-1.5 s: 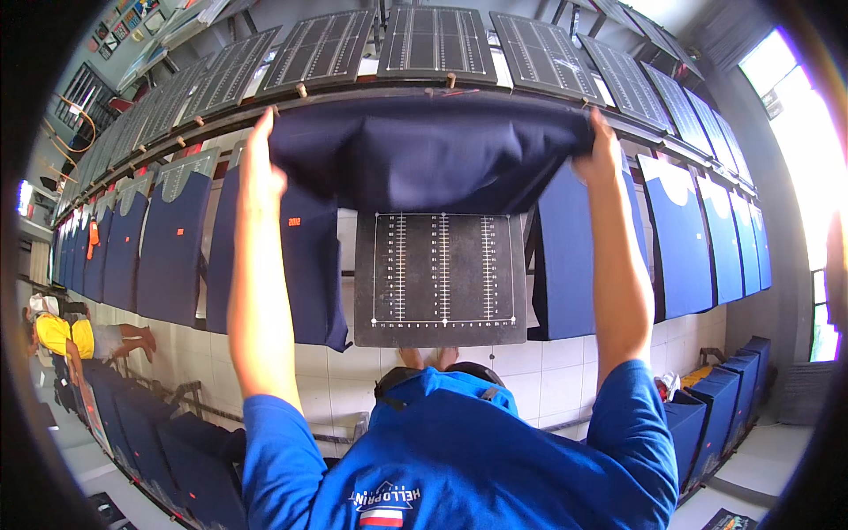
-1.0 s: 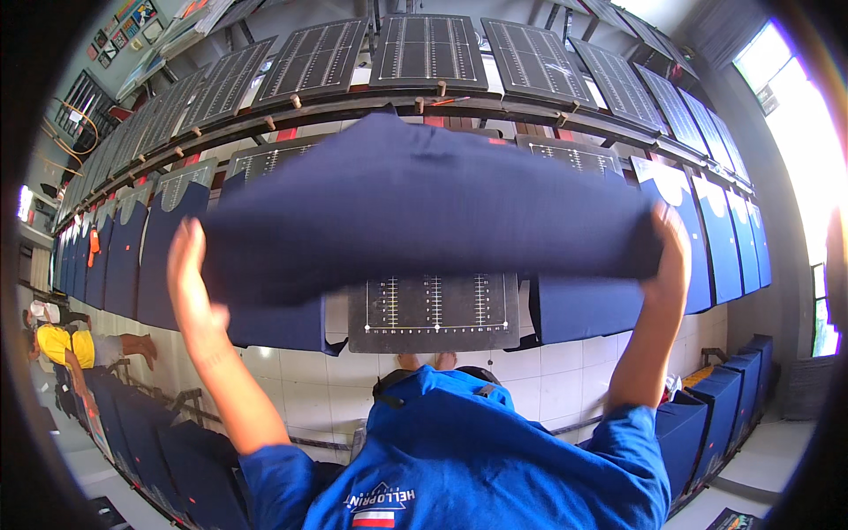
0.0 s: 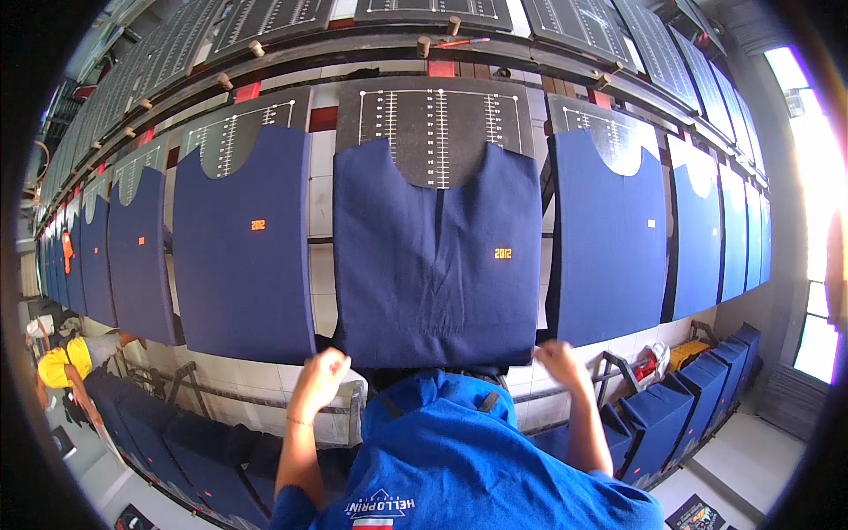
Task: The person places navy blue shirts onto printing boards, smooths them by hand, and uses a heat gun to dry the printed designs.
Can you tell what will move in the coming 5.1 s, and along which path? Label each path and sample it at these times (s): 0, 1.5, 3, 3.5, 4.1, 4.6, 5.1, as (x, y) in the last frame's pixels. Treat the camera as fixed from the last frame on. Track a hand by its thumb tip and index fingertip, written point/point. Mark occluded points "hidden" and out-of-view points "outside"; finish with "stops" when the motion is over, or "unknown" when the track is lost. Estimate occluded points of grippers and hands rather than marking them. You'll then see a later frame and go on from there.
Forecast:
navy blue shirt with orange 2012 print: (437, 265) (436, 230) (434, 250) (437, 251) (422, 241) (435, 243) (435, 246)
left hand: (349, 361)/(339, 363) (375, 115)/(362, 116) (321, 300)/(346, 303) (326, 317)/(349, 317) (328, 265)/(317, 272) (333, 254)/(316, 237) (451, 184)/(441, 148)
right hand: (534, 353)/(540, 355) (509, 123)/(513, 120) (539, 304)/(521, 304) (542, 316)/(539, 309) (413, 358)/(380, 325) (378, 368)/(342, 325) (476, 190)/(479, 145)

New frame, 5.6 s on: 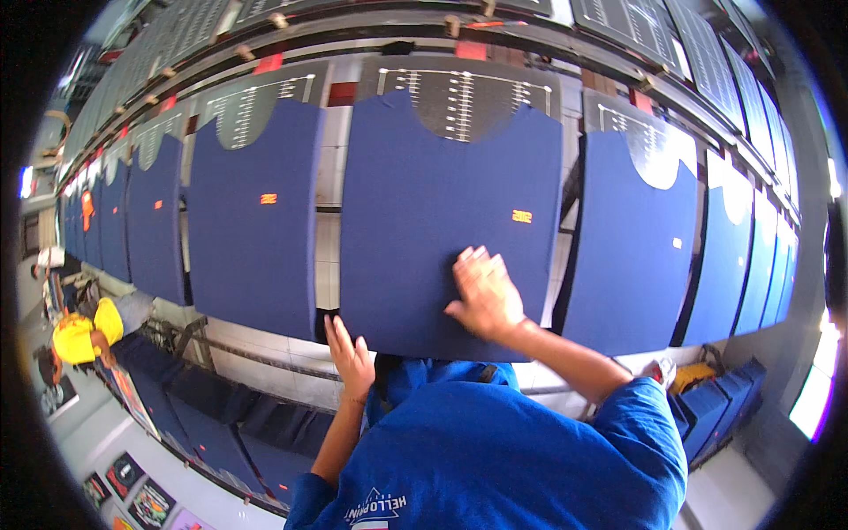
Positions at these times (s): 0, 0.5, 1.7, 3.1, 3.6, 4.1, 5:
navy blue shirt with orange 2012 print: (252, 232) (252, 232) (119, 96) (230, 239) (223, 233) (227, 223) (231, 219)
left hand: (361, 337)/(337, 316) (197, 312)/(198, 307) unknown
right hand: (451, 305)/(463, 257) (302, 289)/(326, 265) unknown

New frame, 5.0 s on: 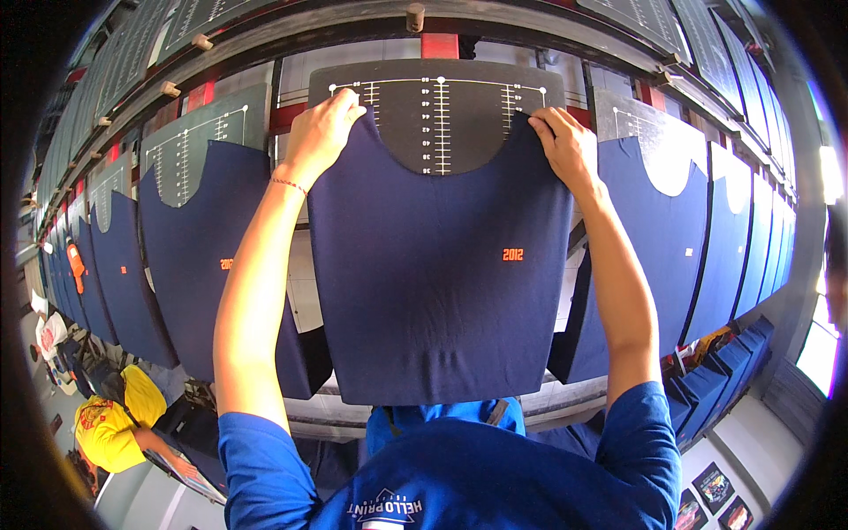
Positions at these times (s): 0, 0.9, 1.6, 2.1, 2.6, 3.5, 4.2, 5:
left hand: (362, 109)/(348, 108) (354, 113)/(334, 97) (325, 366)/(333, 367) (329, 382)/(328, 375) (365, 133)/(361, 118) (364, 110)/(354, 108) (361, 110)/(349, 97) (314, 311)/(341, 309)
right hand: (534, 119)/(537, 117) (549, 121)/(561, 108) (552, 363)/(539, 354) (550, 376)/(546, 374) (531, 136)/(540, 108) (536, 115)/(538, 112) (541, 117)/(554, 103) (552, 333)/(528, 325)

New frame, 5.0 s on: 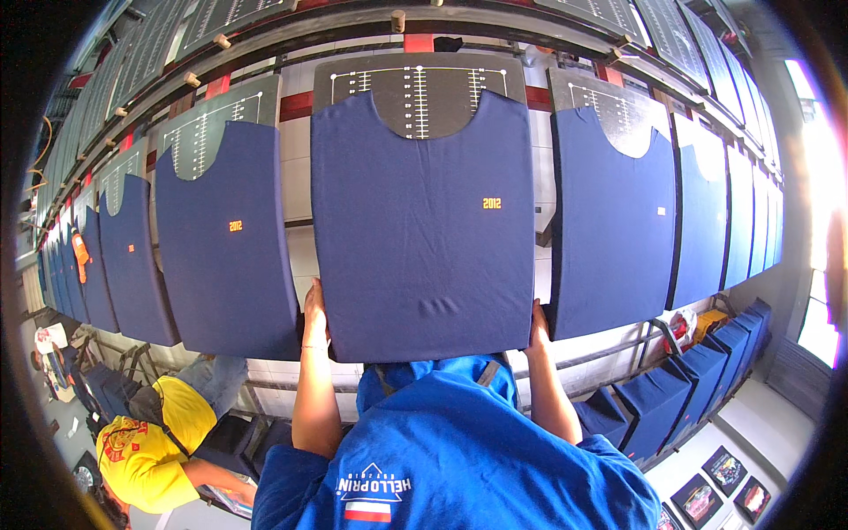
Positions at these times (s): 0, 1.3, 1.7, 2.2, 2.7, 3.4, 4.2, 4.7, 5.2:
navy blue shirt with orange 2012 print: (424, 238) (411, 249) (412, 244) (431, 253) (400, 256) stops
navy blue shirt with orange 2012 print: (225, 258) (225, 258) (225, 258) (225, 258) (225, 258) (237, 250) (189, 261) (124, 204) (245, 256)
left hand: (312, 277)/(336, 278) (298, 268)/(293, 266) (397, 293)/(365, 265) (461, 189)/(445, 153) (342, 382)/(314, 379) (180, 308)/(205, 289) (91, 304)/(94, 285) (40, 314)/(45, 290) (174, 327)/(174, 327)
right hand: (537, 300)/(515, 296) (327, 167)/(330, 116) (435, 210)/(423, 161) (485, 354)/(468, 319) (386, 390)/(354, 365) (321, 314)/(328, 316) (213, 196)/(221, 189) (115, 209)/(147, 162) (344, 320)/(348, 314)

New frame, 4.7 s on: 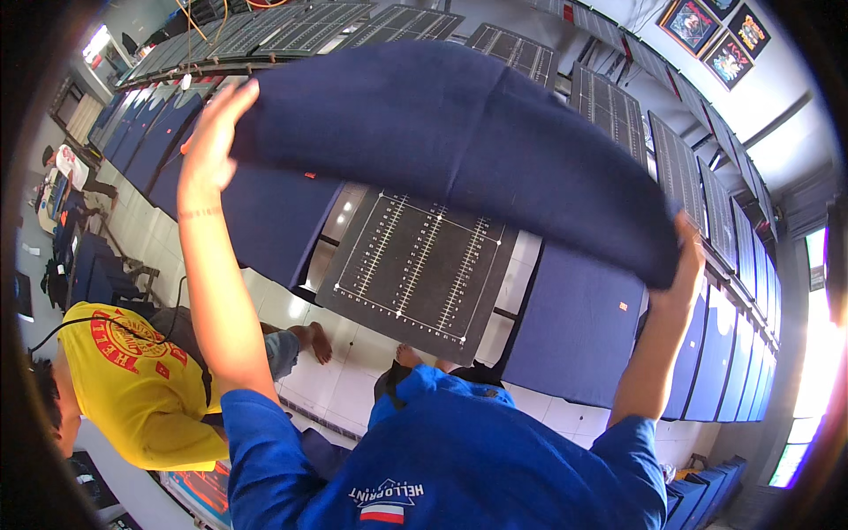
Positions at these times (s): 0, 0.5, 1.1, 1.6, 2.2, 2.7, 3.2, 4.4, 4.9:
navy blue shirt with orange 2012 print: (457, 146) (418, 264) (418, 284) (408, 283) (418, 267) (415, 264) (422, 261) stops
left hand: (255, 80)/(256, 81) (296, 275)/(286, 276) (291, 332)/(282, 341) (287, 344)/(282, 353) (377, 395)/(375, 400) (366, 399)/(369, 406) (375, 411)/(374, 410) (366, 444)/(374, 441) (392, 379)/(397, 374)
right hand: (681, 216)/(664, 205) (509, 353)/(508, 351) (482, 411)/(489, 417) (469, 405)/(477, 404) (486, 334)/(493, 331) (479, 334)/(490, 333) (470, 328)/(483, 324) (242, 341)/(243, 340) (238, 333)/(239, 336)

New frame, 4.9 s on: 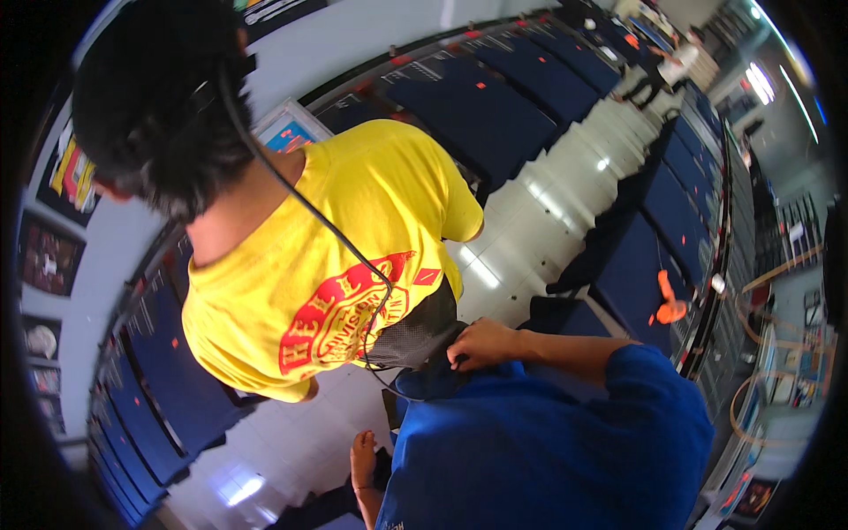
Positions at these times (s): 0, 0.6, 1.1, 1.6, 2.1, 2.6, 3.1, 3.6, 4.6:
left hand: (368, 431)/(371, 430) (447, 419)/(448, 420) (477, 367)/(478, 368) (500, 296)/(497, 299) (602, 306)/(600, 308) (582, 325)/(587, 331) (584, 324)/(586, 320) (586, 326)/(580, 322) (574, 334)/(557, 339)
right hand: (460, 367)/(456, 361) (505, 311)/(491, 308) (529, 213)/(522, 213) (497, 194)/(491, 198) (513, 278)/(506, 287) (508, 396)/(503, 407) (518, 418)/(503, 440) (517, 420)/(502, 439) (485, 440)/(483, 424)

